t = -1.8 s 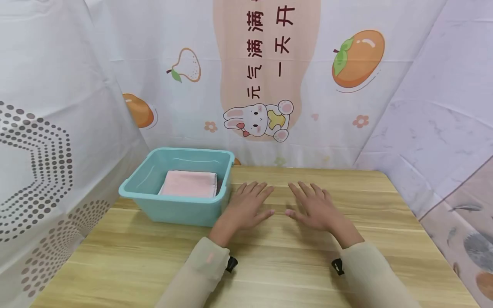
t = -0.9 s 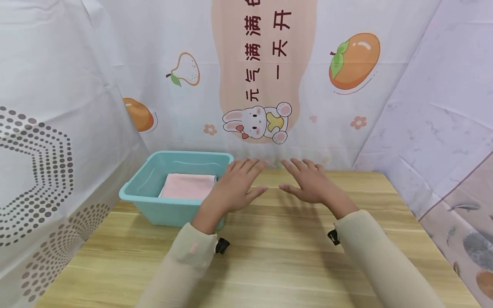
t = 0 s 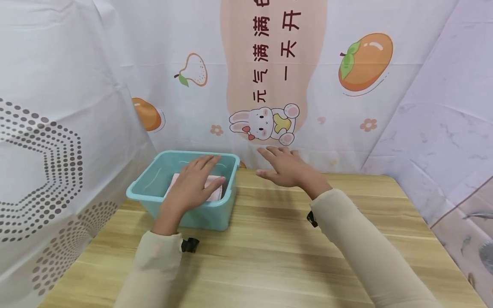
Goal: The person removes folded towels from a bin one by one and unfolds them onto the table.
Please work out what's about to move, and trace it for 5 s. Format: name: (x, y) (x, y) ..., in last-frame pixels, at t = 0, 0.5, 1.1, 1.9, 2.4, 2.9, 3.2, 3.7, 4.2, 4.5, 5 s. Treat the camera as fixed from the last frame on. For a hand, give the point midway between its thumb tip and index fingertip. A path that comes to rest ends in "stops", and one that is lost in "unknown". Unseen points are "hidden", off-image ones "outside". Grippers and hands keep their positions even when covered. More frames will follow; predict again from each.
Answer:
left hand: (219, 169) (184, 165) (136, 169) (132, 184) stops
right hand: (255, 160) (236, 158) (221, 158) (205, 166) (202, 168) (200, 171) (200, 170) (198, 175) (197, 180) (197, 182) (194, 183)

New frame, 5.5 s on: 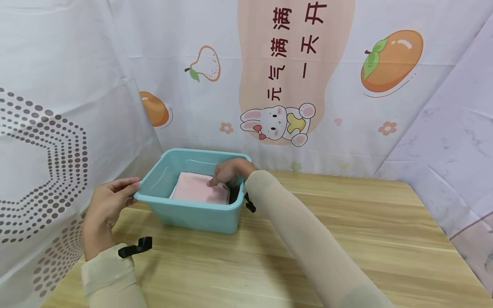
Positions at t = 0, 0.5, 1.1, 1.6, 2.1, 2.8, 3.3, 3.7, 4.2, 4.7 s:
pink towel: (200, 189) (199, 189) (198, 188) (196, 185) (206, 165) (249, 130) (293, 137) (320, 164) (320, 217) (331, 219)
right hand: (208, 186) (206, 184) (203, 180) (200, 170) (205, 140) (251, 97) (301, 105) (327, 138) (333, 188) (347, 197)

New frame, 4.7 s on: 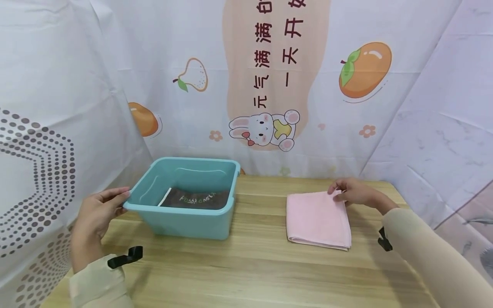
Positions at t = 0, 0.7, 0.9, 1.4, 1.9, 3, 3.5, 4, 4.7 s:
pink towel: (317, 220) (318, 220) (318, 219) (318, 219) (318, 219) (318, 219) (319, 219) (321, 219) (336, 230)
left hand: (128, 192) (117, 190) (128, 181) (170, 167) (229, 166) (308, 213) (317, 220) (320, 222) (335, 235)
right hand: (332, 198) (332, 205) (333, 206) (333, 206) (334, 206) (334, 205) (334, 205) (335, 205) (351, 215)

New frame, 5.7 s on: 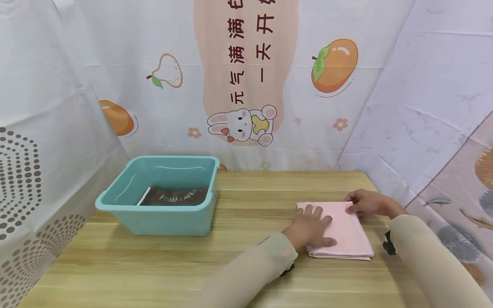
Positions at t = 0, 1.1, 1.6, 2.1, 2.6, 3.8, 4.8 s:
left hand: (336, 234) (345, 233) (347, 233) (361, 235) (368, 242) (361, 235) (320, 226)
right hand: (346, 212) (353, 207) (352, 206) (357, 209) (355, 209) (361, 210) (349, 208)

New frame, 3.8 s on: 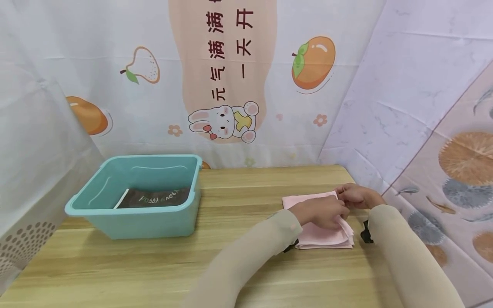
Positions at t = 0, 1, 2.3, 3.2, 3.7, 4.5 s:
pink towel: (319, 220) (316, 220) (288, 223) (286, 224) (285, 224) (277, 237)
left hand: (341, 226) (303, 220) (229, 239) (254, 239) (247, 240) (236, 257)
right hand: (341, 202) (330, 201) (329, 202) (301, 215) (303, 226) (298, 239)

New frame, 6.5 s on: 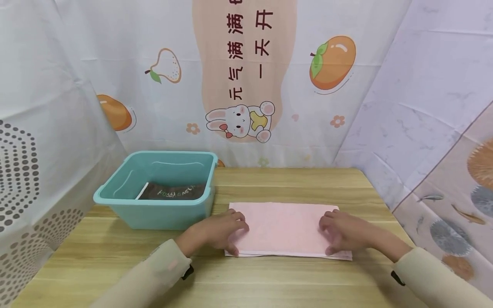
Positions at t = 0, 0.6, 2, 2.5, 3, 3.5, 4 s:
pink towel: (286, 229) (287, 229) (287, 230) (288, 224) (287, 214) (285, 208) (286, 205)
left hand: (241, 247) (230, 251) (237, 223) (237, 193) (235, 174) (235, 163) (235, 160)
right hand: (325, 246) (344, 255) (346, 231) (340, 204) (338, 181) (332, 167) (326, 161)

